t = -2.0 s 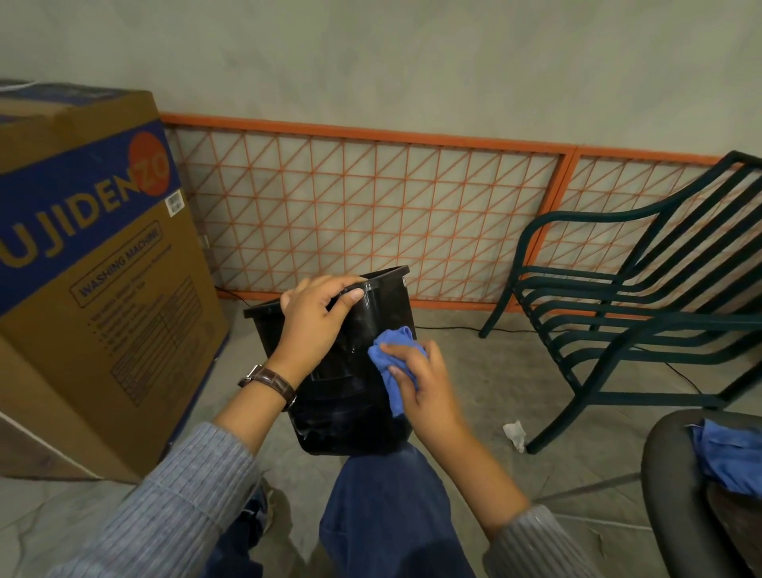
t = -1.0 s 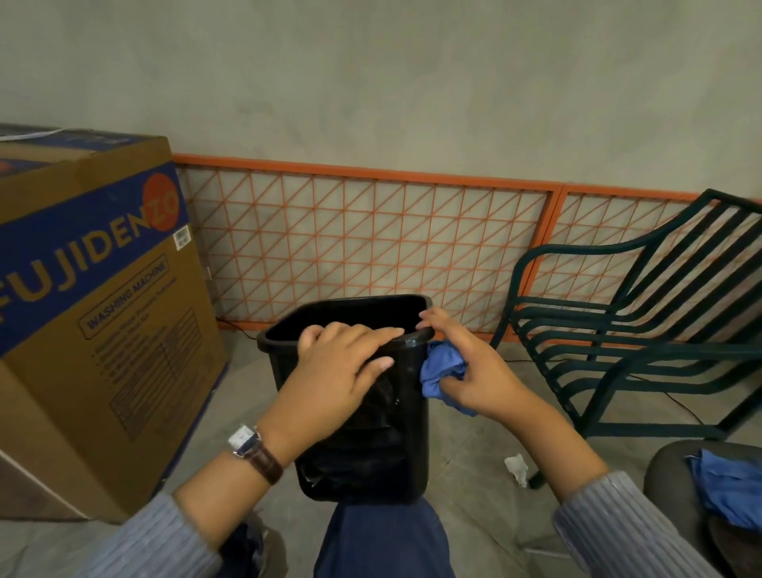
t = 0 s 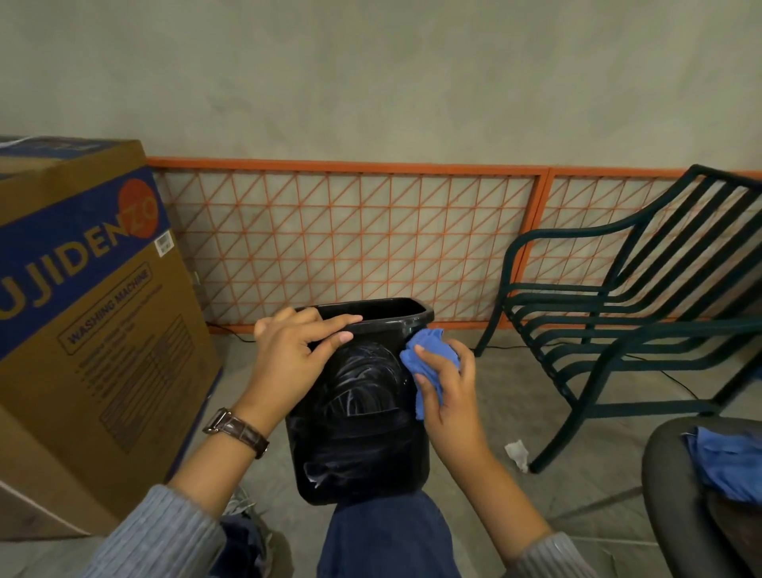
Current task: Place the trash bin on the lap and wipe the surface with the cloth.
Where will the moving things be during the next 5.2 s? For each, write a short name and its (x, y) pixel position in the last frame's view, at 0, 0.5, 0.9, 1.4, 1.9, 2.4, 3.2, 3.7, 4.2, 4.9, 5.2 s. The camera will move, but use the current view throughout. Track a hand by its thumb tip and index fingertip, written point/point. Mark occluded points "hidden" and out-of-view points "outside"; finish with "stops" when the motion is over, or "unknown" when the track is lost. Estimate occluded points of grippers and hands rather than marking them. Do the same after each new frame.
black plastic trash bin: (360, 405) (354, 409) (357, 409) (359, 406) (353, 408) (356, 408) (350, 406) (346, 405) stops
blue cleaning cloth: (426, 358) (416, 350) (423, 352) (414, 348) (409, 354) (407, 345) (416, 361) (409, 375) (395, 371) (385, 375) (380, 376)
left hand: (347, 325)/(358, 307) (346, 322)/(354, 305) (356, 322)/(362, 306) (356, 322)/(364, 305) (350, 324)/(357, 308) (352, 323)/(358, 307) (336, 325)/(342, 307) (337, 323)/(345, 307) (331, 321)/(339, 305) (341, 319)/(347, 301) (339, 319)/(346, 301)
right hand: (418, 368)/(416, 343) (414, 351)/(408, 329) (420, 354)/(418, 332) (405, 366)/(397, 342) (404, 371)/(400, 348) (399, 360)/(396, 337) (409, 366)/(402, 347) (401, 399)/(390, 378) (391, 390)/(383, 364) (386, 408)/(369, 382) (378, 407)/(363, 382)

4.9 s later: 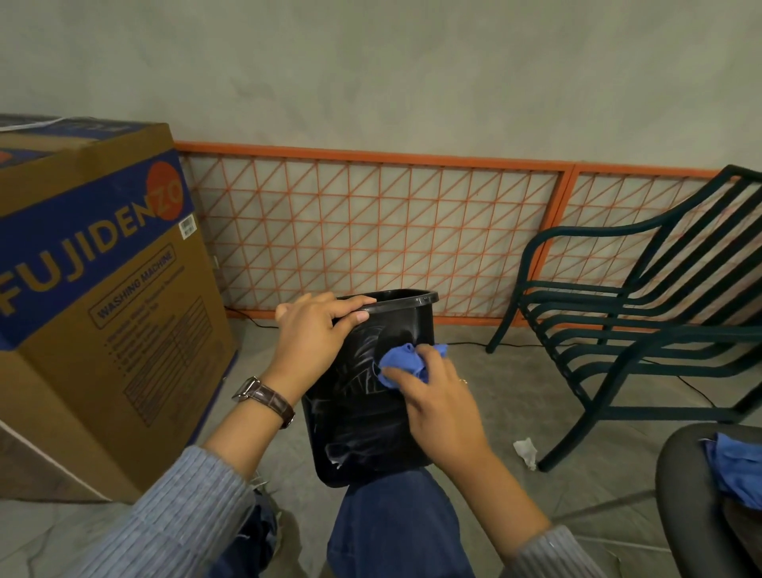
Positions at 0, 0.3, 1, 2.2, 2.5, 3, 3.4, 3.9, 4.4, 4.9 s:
blue cleaning cloth: (404, 362) (398, 363) (410, 368) (410, 401) (434, 387) (428, 401) (413, 433) (423, 400) (435, 432) (401, 436)
left hand: (363, 305)/(370, 287) (362, 305)/(369, 287) (353, 305)/(362, 290) (344, 309)/(353, 292) (334, 317)/(342, 301) (338, 310)/(346, 296) (344, 306)/(355, 292) (340, 305)/(346, 290) stops
right hand: (404, 394)/(388, 368) (395, 393)/(382, 367) (407, 397)/(390, 378) (407, 432)/(393, 412) (426, 397)/(424, 377) (424, 421)/(415, 403) (425, 462)/(404, 454) (426, 418)/(414, 393) (448, 455)/(426, 448) (410, 464)/(388, 452)

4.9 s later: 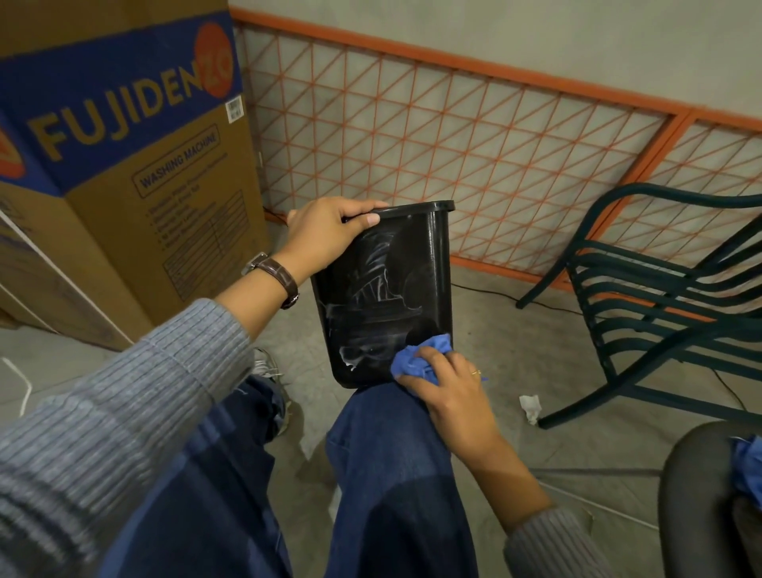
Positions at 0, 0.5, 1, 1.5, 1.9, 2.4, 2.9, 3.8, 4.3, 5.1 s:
blue cleaning cloth: (417, 359) (396, 353) (384, 351) (433, 312) (435, 302) (416, 324) (428, 306) (430, 290) (422, 297) (418, 263)
left hand: (376, 207)/(384, 194) (384, 206)/(390, 193) (384, 206)/(389, 195) (384, 206)/(390, 194) (389, 209)/(398, 195) (390, 212)/(399, 198) (397, 212)/(403, 197) (395, 214)/(403, 198) stops
right hand: (420, 386)/(401, 370) (403, 380)/(382, 368) (390, 383)/(369, 377) (430, 328)/(421, 305) (421, 312)/(432, 285) (406, 332)/(416, 309) (428, 304)/(440, 285) (426, 291)/(435, 269) (414, 303)/(417, 283) (410, 266)/(420, 245)

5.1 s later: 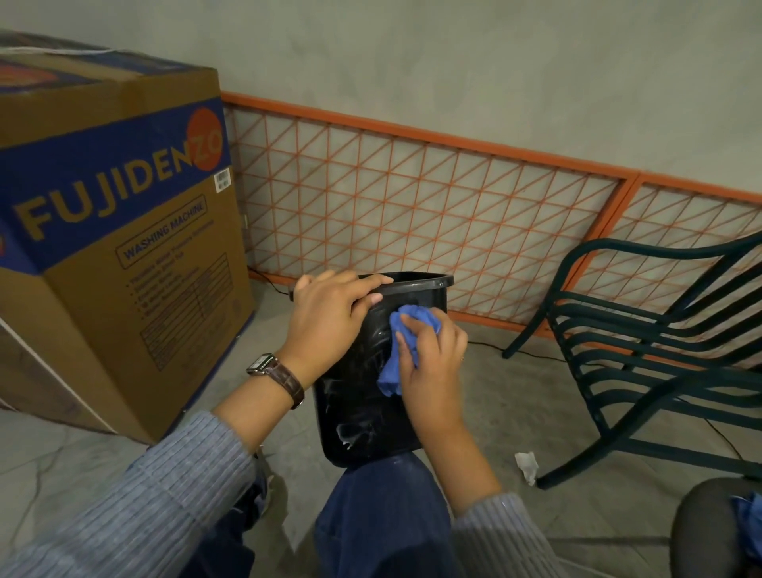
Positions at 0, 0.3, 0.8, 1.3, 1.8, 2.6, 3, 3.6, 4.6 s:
black plastic trash bin: (368, 367) (367, 368) (376, 367) (382, 365) (388, 375) (380, 372) (381, 371) (387, 371) (388, 371)
blue cleaning cloth: (405, 335) (406, 326) (418, 342) (431, 331) (453, 339) (439, 329) (428, 339) (433, 327) (445, 335)
left hand: (376, 290)/(387, 273) (376, 287)/(391, 273) (384, 287)/(398, 272) (393, 289)/(407, 274) (380, 300)/(387, 279) (408, 296)/(416, 281) (405, 295)/(411, 280) (412, 292)/(420, 281) (406, 292)/(411, 280)
right hand: (397, 337)/(405, 317) (396, 324)/(407, 309) (409, 343)/(414, 326) (423, 328)/(425, 309) (445, 334)/(444, 317) (431, 327)/(440, 311) (423, 347)/(425, 323) (424, 323)/(431, 304) (438, 340)/(438, 322)

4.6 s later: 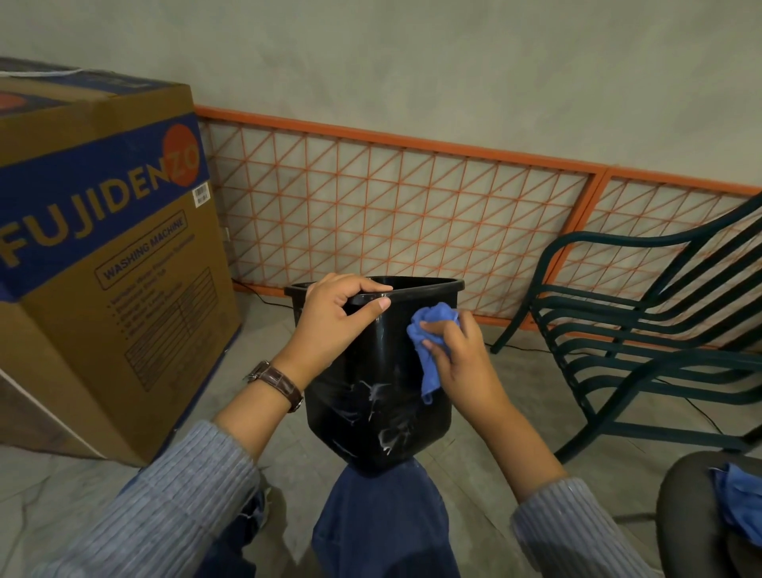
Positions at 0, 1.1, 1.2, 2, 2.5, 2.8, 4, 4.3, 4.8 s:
blue cleaning cloth: (429, 335) (415, 373) (420, 361) (420, 375) (412, 398) (410, 397) (411, 415) (409, 414) (426, 430)
right hand: (422, 340)/(422, 323) (412, 383)/(410, 364) (415, 369)/(414, 350) (414, 385)/(414, 364) (412, 413)/(406, 390) (407, 409)/(405, 387) (417, 439)/(406, 416) (412, 434)/(404, 410) (449, 449)/(423, 437)

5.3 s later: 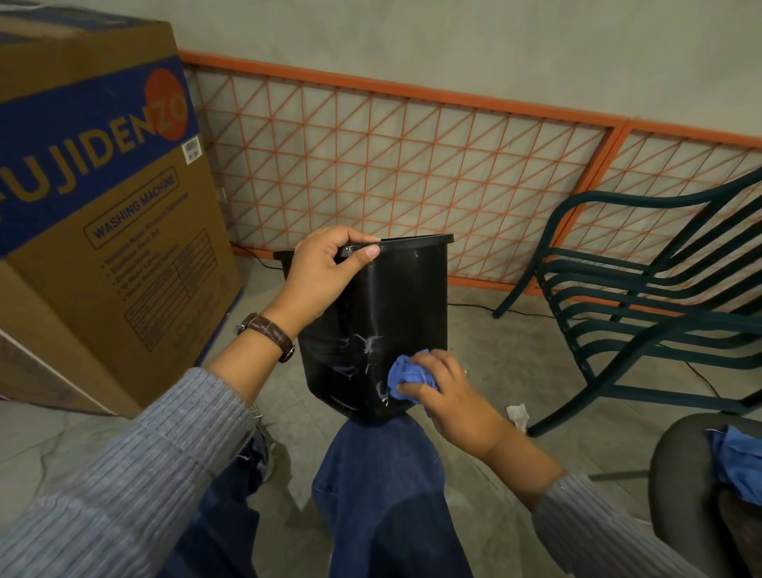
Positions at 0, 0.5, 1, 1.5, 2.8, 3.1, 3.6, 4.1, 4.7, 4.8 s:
blue cleaning cloth: (408, 377) (408, 382) (405, 370) (395, 379) (385, 376) (402, 357) (391, 344) (401, 342) (401, 335) (393, 342)
right hand: (427, 395)/(401, 382) (420, 400)/(400, 384) (420, 392)/(396, 373) (405, 407)/(385, 389) (397, 401)/(373, 384) (405, 377)/(389, 358) (391, 360)/(379, 337) (402, 353)/(386, 337) (392, 337)/(393, 315) (382, 356)/(379, 333)

